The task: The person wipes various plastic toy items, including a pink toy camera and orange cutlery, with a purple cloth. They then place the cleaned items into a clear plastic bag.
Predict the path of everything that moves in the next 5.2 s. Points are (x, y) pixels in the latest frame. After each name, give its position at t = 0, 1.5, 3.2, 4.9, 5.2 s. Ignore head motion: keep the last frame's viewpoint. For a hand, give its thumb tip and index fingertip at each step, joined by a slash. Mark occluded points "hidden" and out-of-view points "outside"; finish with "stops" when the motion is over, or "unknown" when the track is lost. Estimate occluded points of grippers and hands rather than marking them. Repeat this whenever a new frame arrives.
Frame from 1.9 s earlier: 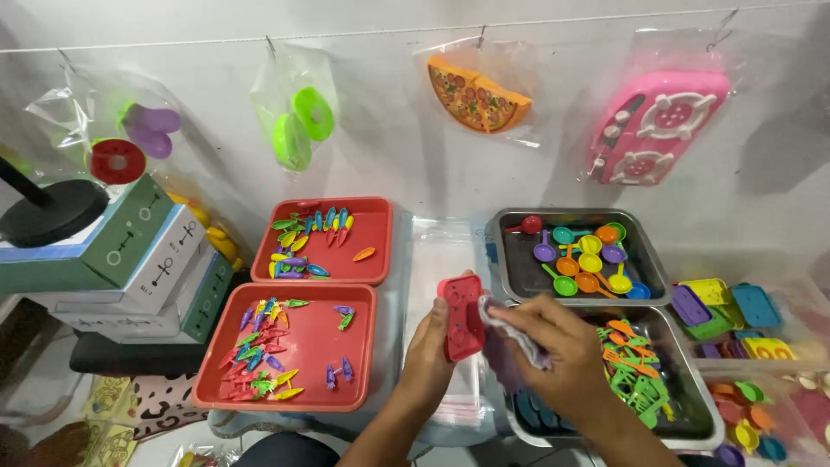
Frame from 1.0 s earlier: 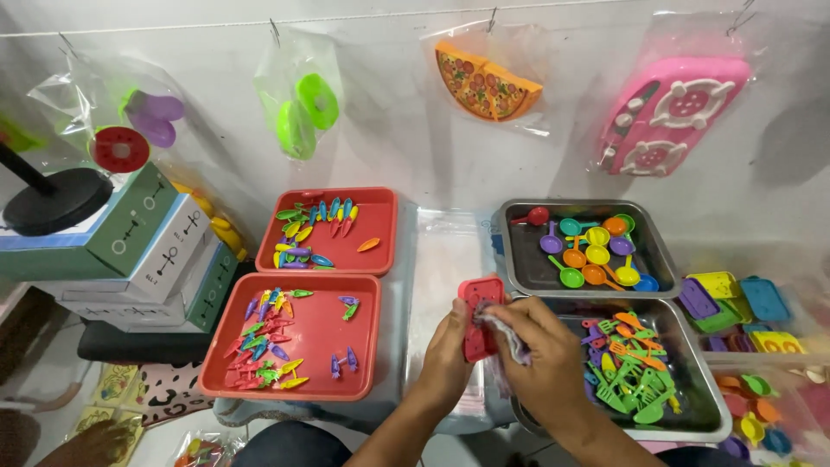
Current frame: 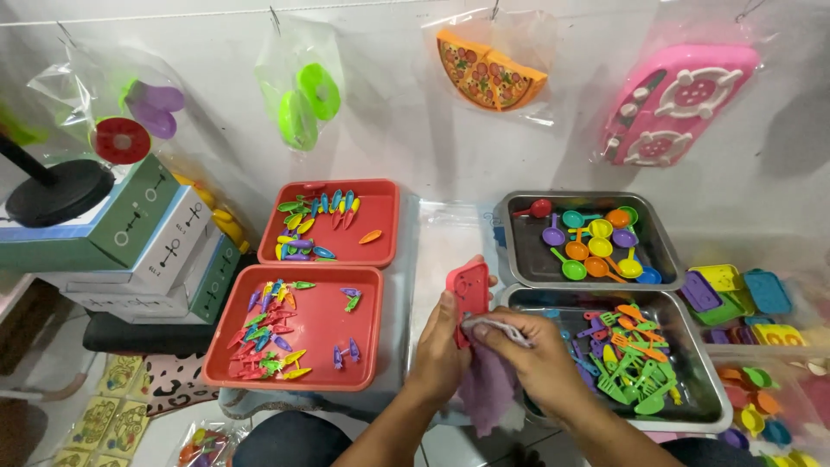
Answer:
pink toy stove (camera-like): (469, 298) (477, 302) hidden (435, 312) (435, 312)
purple cloth: (490, 376) (510, 345) (462, 286) hidden hidden
left hand: (443, 297)/(484, 276) (451, 287)/(489, 288) (452, 265)/(448, 264) unknown
right hand: (480, 335)/(466, 328) (505, 333)/(496, 301) unknown

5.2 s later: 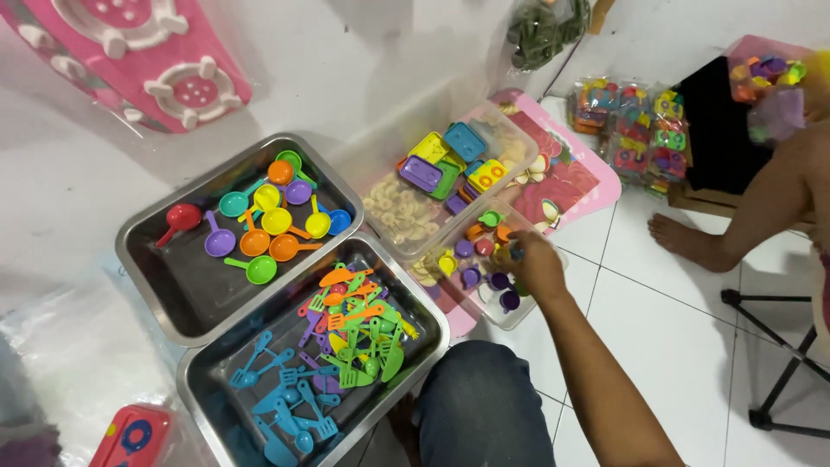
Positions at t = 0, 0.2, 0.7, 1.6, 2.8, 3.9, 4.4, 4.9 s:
small red toy pot: (484, 245) (493, 256) (442, 232) (156, 437) outside hidden outside outside
right hand: (501, 259)/(511, 237) (492, 271)/(502, 247) (441, 246)/(441, 223) (150, 442)/(129, 434) outside outside outside outside

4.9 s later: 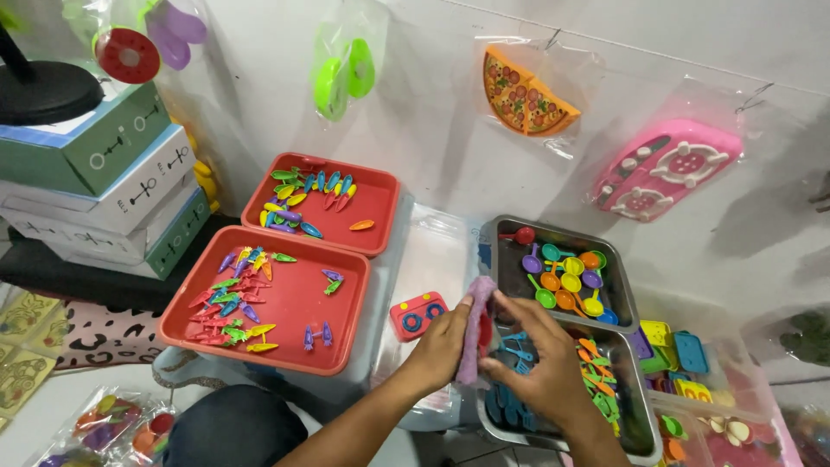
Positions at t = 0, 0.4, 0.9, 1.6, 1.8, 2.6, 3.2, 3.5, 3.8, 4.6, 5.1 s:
purple cloth: (475, 327) (486, 338) (480, 335) (478, 326) (477, 327) (486, 319) (484, 308) (468, 303) (450, 293) (469, 290) (500, 326)
small red toy pot: (485, 332) (500, 335) (490, 341) (491, 341) (503, 321) (512, 304) (525, 339) (574, 284) (633, 287) (548, 325) (515, 312)
left hand: (469, 305)/(480, 341) (483, 314)/(502, 327) (475, 314)/(489, 334) (478, 309)/(492, 322) (466, 318)/(488, 304) (473, 322)/(490, 308) (475, 306)/(488, 317) (456, 293)/(474, 298) (442, 284)/(460, 293) (461, 295)/(473, 292) (489, 337)/(497, 310)
right hand: (483, 366)/(493, 306) (483, 364)/(507, 324) (489, 361)/(496, 326) (486, 364)/(497, 323) (497, 347)/(514, 308) (504, 333)/(519, 290) (531, 356)/(527, 313) (579, 299)/(581, 283) (631, 304)/(639, 287) (559, 345)/(550, 304) (516, 339)/(521, 301)

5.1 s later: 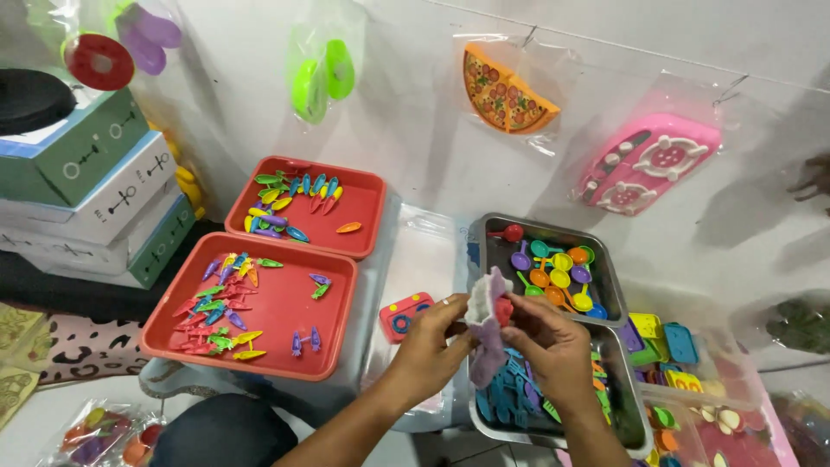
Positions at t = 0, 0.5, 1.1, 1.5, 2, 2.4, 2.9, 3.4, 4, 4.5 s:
purple cloth: (488, 324) (472, 318) (337, 225) (362, 253) (484, 310) (483, 322) (488, 324) (487, 354) (542, 344) (589, 301)
small red toy pot: (503, 310) (492, 317) (447, 279) (431, 274) (414, 268) stops
left hand: (477, 336)/(484, 309) (459, 298)/(487, 320) (337, 220)/(346, 228) (375, 254)/(372, 248) (471, 324)/(479, 320) (487, 324)/(473, 317) (474, 307)/(479, 307) (484, 351)/(465, 342) (410, 269)/(400, 264) (332, 201)/(317, 194)
right hand: (504, 337)/(509, 299) (489, 346)/(494, 305) (438, 299)/(439, 267) (435, 269)/(424, 260) (498, 320)/(499, 305) (507, 327)/(491, 317) (502, 336)/(497, 318) (525, 326)/(519, 322) (581, 321)/(570, 311) (619, 296)/(608, 290)

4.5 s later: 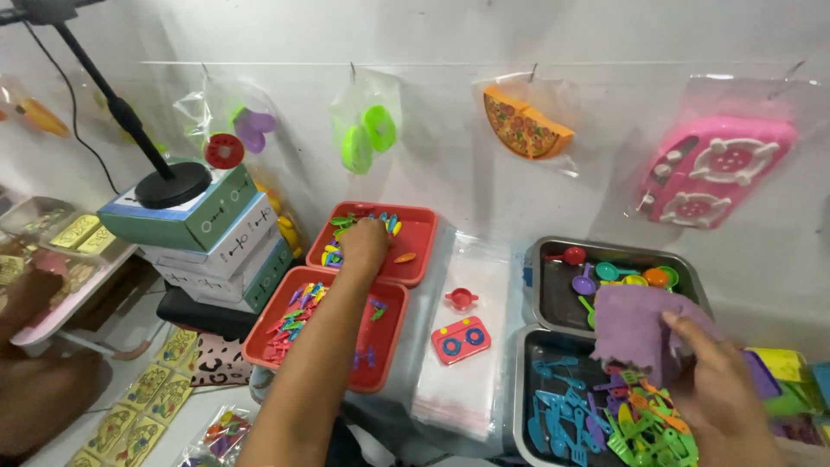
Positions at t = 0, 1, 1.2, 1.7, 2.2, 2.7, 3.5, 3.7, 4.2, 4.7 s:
purple cloth: (645, 330) (825, 330) (828, 334) (642, 377) (480, 293) (468, 303) (504, 335) (518, 341) (518, 353) (528, 365)
orange toy cutlery set: (648, 405) (648, 405) (648, 405) (648, 405) (654, 389) (686, 364) (528, 345) (537, 359) (561, 389) (556, 383)
left hand: (387, 244)/(376, 239) (605, 369)/(608, 355) (634, 398)/(642, 374) (640, 374)/(649, 336) (478, 289)/(478, 282) (456, 297)/(462, 287) (511, 337)/(514, 334) (522, 351)/(527, 349) (515, 341)/(521, 369) (522, 378)/(536, 372)
right hand: (679, 323)/(667, 316) outside outside (660, 353)/(654, 333) (647, 387)/(652, 383) (703, 366)/(696, 372) (542, 362)/(556, 333) (557, 352)/(561, 333) (570, 359)/(561, 339) (562, 351)/(558, 332)

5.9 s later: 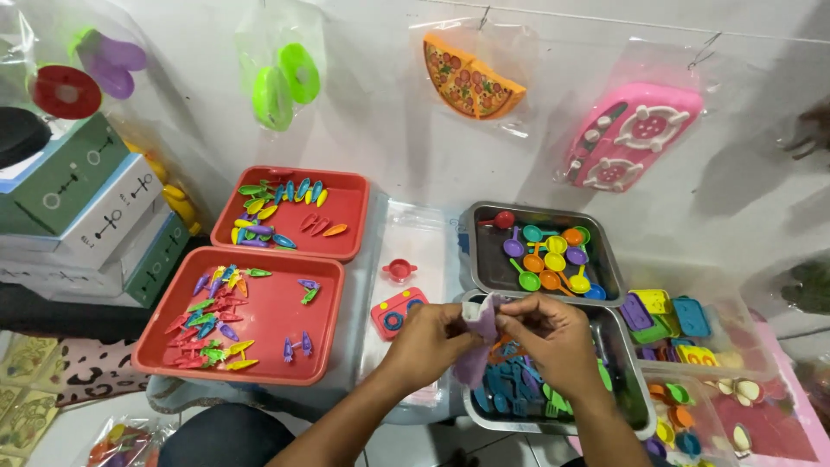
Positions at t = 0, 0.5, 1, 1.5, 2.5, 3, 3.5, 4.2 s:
purple cloth: (476, 337) (482, 344) (476, 336) (478, 323) (454, 283) (478, 314) (465, 318) (466, 321)
orange toy cutlery set: (502, 348) (507, 358) (508, 354) (504, 356) (527, 292) (509, 299) (494, 305) (498, 321)
left hand: (478, 344)/(466, 347) (484, 341)/(480, 347) (488, 334)/(475, 344) (484, 331)/(482, 331) (426, 271)/(445, 283) (440, 314)/(471, 309) (464, 315)/(467, 319) (475, 322)/(465, 327)
right hand: (503, 326)/(502, 316) (506, 330)/(497, 316) (504, 328)/(499, 321) (519, 312)/(513, 301) (563, 285)/(561, 278) (532, 286)/(537, 280) (502, 316)/(497, 303) (496, 327)/(491, 322)

